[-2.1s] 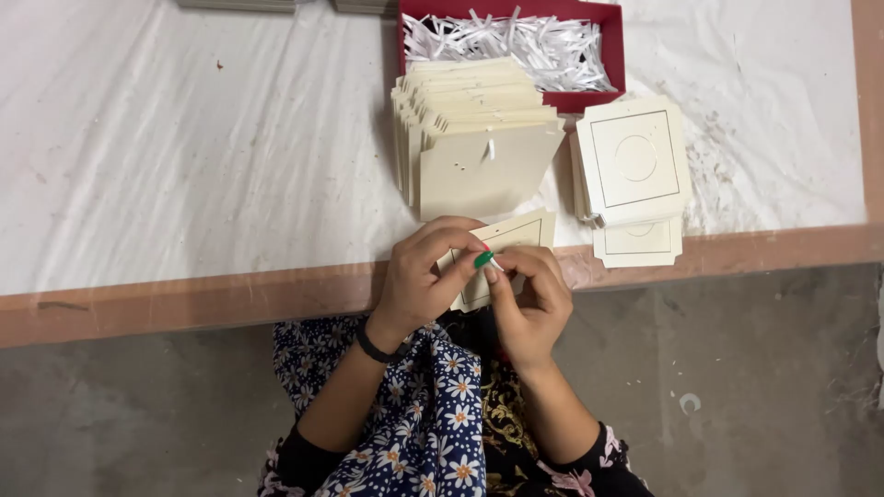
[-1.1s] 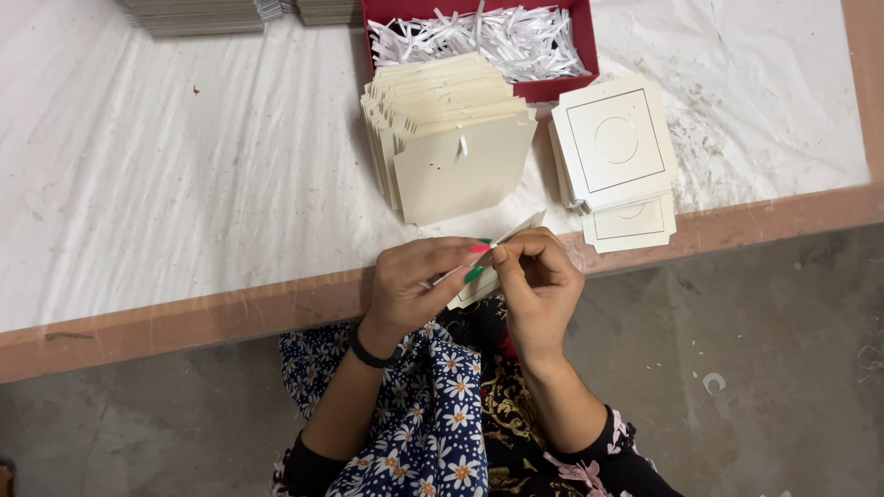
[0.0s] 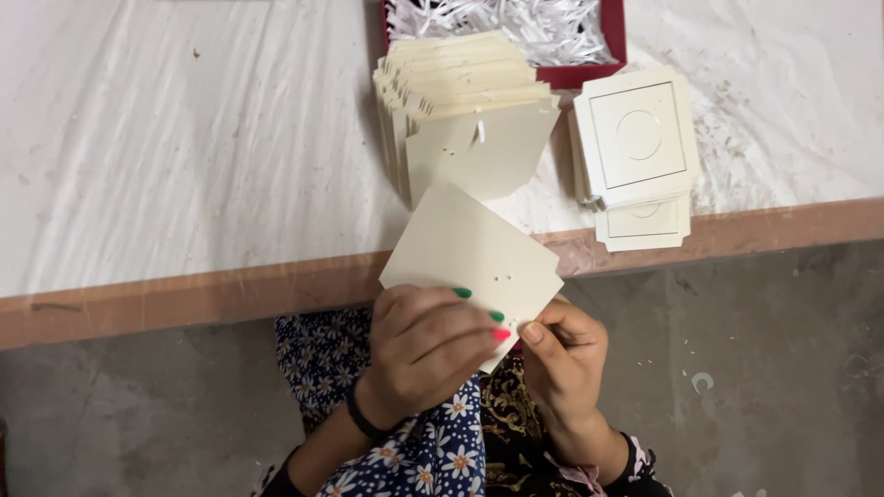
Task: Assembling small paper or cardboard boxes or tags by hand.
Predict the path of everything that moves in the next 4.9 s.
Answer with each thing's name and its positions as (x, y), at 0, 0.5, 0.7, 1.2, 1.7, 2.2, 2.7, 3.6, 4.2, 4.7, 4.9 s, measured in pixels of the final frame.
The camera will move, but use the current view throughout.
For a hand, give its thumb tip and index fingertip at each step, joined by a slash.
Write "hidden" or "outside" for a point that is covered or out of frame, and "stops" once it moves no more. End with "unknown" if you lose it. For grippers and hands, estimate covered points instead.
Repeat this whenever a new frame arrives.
cream notched card: (470, 273) (439, 267) (435, 264) (431, 267) (442, 275) (471, 283) (472, 290) (467, 320) (450, 169) (457, 161) (457, 161)
short white ribbon: (514, 326) (472, 312) (469, 319) (461, 316) (451, 335) (465, 345) (484, 353) (474, 360) (467, 239) (462, 141) (462, 141)
left hand: (506, 358)/(500, 332) (472, 306)/(464, 301) (469, 305)/(458, 300) (466, 314)/(453, 302) (465, 321)/(452, 315) (478, 347)/(467, 321) (483, 352)/(474, 338) (483, 355)/(474, 344) (496, 264)/(487, 215) (506, 270)/(507, 221) (507, 275)/(504, 217)
right hand: (534, 330)/(527, 325) (491, 314)/(488, 307) (493, 319)/(490, 306) (496, 313)/(488, 300) (495, 327)/(487, 311) (502, 338)/(499, 326) (502, 351)/(501, 339) (495, 360)/(500, 349) (470, 123)/(473, 106) unknown

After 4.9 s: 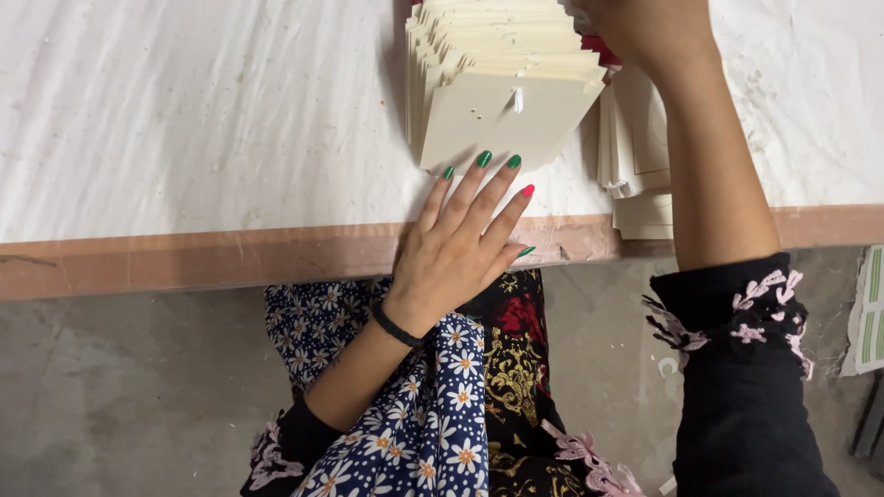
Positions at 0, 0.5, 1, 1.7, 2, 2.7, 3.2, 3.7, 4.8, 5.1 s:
cream notched card: (652, 116) (652, 116) (652, 116) (652, 116) (652, 116) (652, 116) (659, 91) hidden (516, 245) (516, 245)
short white ribbon: hidden (619, 124) (509, 283) (510, 289) (503, 301) hidden hidden hidden (494, 273) (495, 279)
left hand: (525, 249)/(529, 187) (508, 246)/(518, 228) (505, 294)/(507, 295) (500, 293)/(498, 280) (500, 292)/(500, 281) (491, 234)/(472, 203) (496, 232)/(476, 198) (492, 247)/(475, 206) (480, 281)/(488, 255) (484, 271)/(476, 262)
right hand: outside/(587, 15) (646, 91)/(643, 105) (517, 269)/(508, 267) (503, 297)/(505, 276) (493, 306)/(502, 285) (686, 75)/(691, 70) (674, 40)/(669, 32) (762, 119)/(753, 123) (503, 277)/(503, 267) (494, 283)/(498, 270)

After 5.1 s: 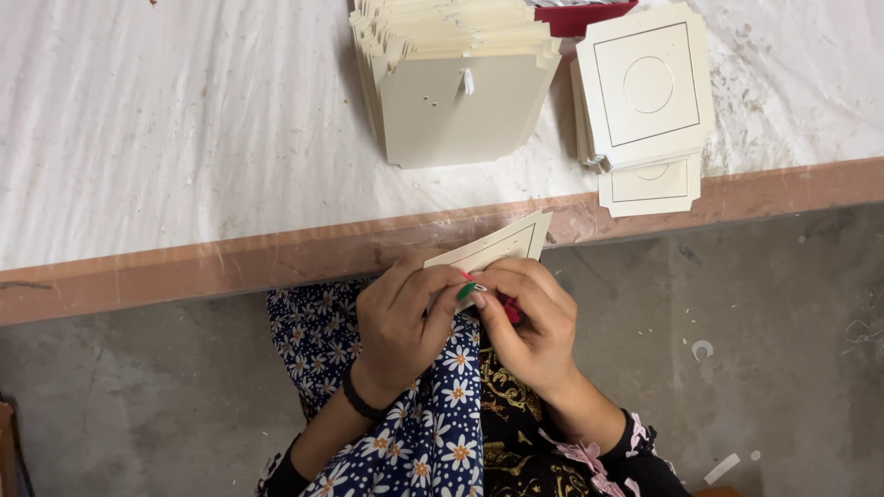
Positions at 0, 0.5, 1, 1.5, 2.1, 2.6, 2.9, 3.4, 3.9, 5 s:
cream notched card: (490, 255) (508, 265) (505, 276) (475, 236) (479, 242) (457, 232) (451, 224) (448, 231) (455, 224) (474, 253)
short white ribbon: (478, 287) (507, 283) (516, 291) (508, 287) (508, 296) (502, 307) (495, 296) (483, 294) (478, 291) (481, 305)
left hand: (465, 280)/(456, 271) (463, 287)/(462, 269) (482, 312)/(492, 303) (490, 324)/(497, 314) (487, 331)/(496, 323) (473, 333)/(480, 327) (488, 318)/(477, 291) (480, 290)/(462, 285) (462, 277)/(448, 274) (475, 320)/(476, 296)
right hand: (478, 291)/(481, 277) (510, 288)/(511, 287) (521, 294)/(522, 295) (517, 296)/(513, 281) (519, 305)/(512, 277) (518, 316)/(506, 296) (501, 299)/(495, 291) (486, 307)/(486, 294) (486, 309)/(487, 285) (494, 297)/(491, 293)

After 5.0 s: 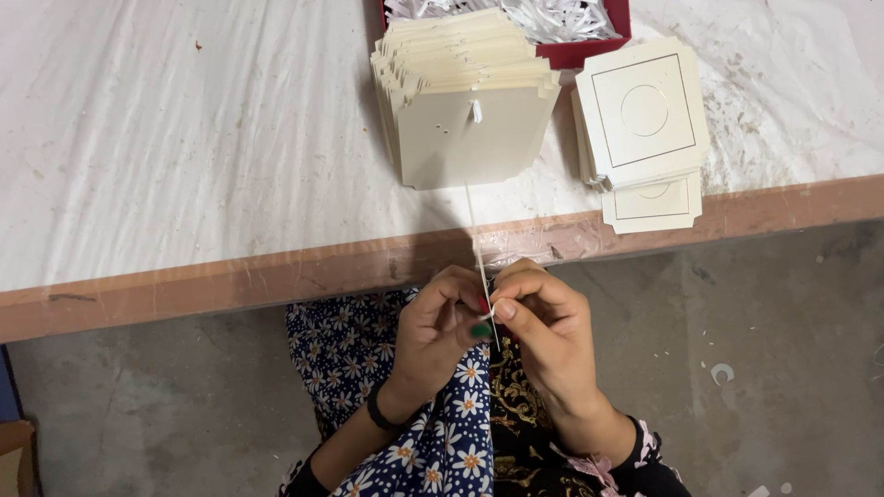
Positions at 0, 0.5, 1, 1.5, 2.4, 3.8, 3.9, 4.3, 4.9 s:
cream notched card: (481, 265) (448, 266) (446, 265) (478, 148) stops
short white ribbon: (488, 313) (496, 321) (489, 322) (485, 253) (477, 125) stops
short white ribbon: hidden hidden hidden hidden hidden (524, 285) (504, 291) (492, 306) (497, 308)
left hand: (483, 328)/(484, 306) (473, 321)/(460, 306) (470, 321)/(461, 307) (508, 252)/(491, 217) (503, 247)/(489, 204) (499, 287)/(511, 305) (499, 311)/(511, 317) (486, 323)/(487, 323) (485, 316)/(483, 293)
right hand: (500, 306)/(497, 302) (483, 334)/(494, 312) (486, 330)/(498, 316) (500, 146)/(510, 131) outside (529, 258)/(524, 256) (509, 270)/(507, 265) (502, 285)/(499, 278) (494, 314)/(522, 295)

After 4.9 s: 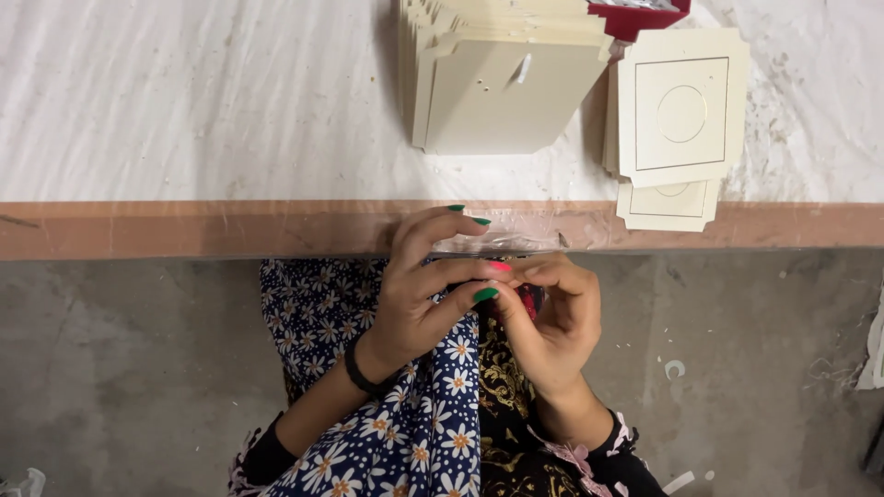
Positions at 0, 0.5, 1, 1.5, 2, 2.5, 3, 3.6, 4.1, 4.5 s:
cream notched card: (681, 113) (681, 113) (681, 113) (681, 113) (681, 113) (668, 97) (589, 182) (499, 277) (513, 265) (515, 269)
short white ribbon: (506, 282) (485, 292) (485, 292) hidden hidden hidden hidden (515, 287) (483, 294) (476, 298)
left hand: (492, 289)/(493, 264) (476, 287)/(486, 276) (471, 286)/(485, 284) (475, 277)/(489, 253) (488, 291)/(501, 264) (480, 295)/(495, 268) (473, 307)/(482, 264) (450, 276)/(460, 257) (474, 298)/(472, 278) (466, 290)/(459, 281)
right hand: (498, 289)/(534, 271) (475, 301)/(486, 280) (479, 302)/(481, 288) (726, 74)/(740, 56) (695, 8)/(705, 18) (696, 12)/(706, 23) (759, 87)/(758, 94) (516, 291)/(520, 284) (490, 297)/(497, 291) (479, 300)/(489, 286)

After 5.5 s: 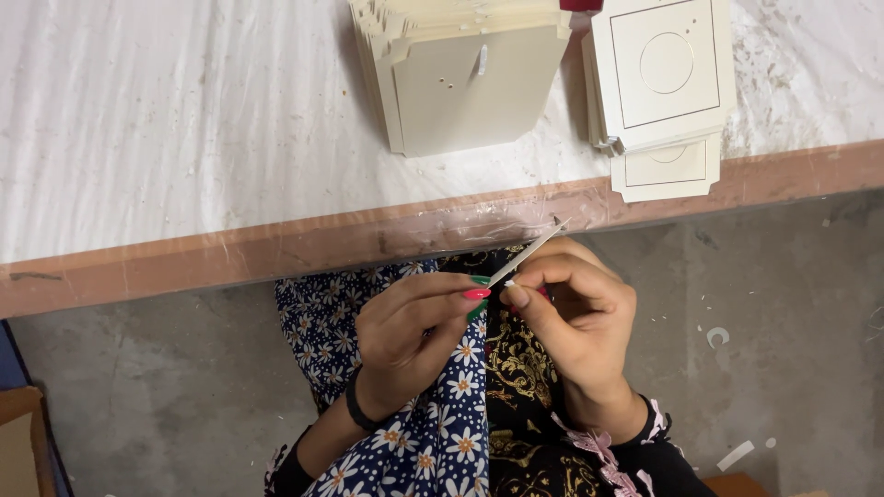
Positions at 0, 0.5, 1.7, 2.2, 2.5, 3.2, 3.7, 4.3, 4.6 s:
cream notched card: (514, 262) (514, 262) (481, 229) (452, 230) (474, 224) (493, 235) (485, 246) (440, 249) (437, 262)
short white ribbon: (510, 283) (511, 285) (519, 308) (498, 309) (482, 319) (484, 309) (483, 316) (486, 325) (493, 322)
left hand: (468, 303)/(471, 296) (468, 305)/(470, 298) (495, 347)/(500, 334) (494, 300)/(477, 292) (466, 296)/(449, 294) (459, 316)/(464, 289) (469, 310)/(465, 301) (472, 319)/(455, 308) (478, 314)/(461, 302)
right hand: (512, 289)/(519, 285) (514, 291)/(519, 288) (540, 319)/(531, 291) (505, 314)/(510, 298) (482, 341)/(487, 301) (500, 312)/(500, 299) (494, 320)/(493, 310) (485, 333)/(495, 314) (497, 324)/(506, 309)

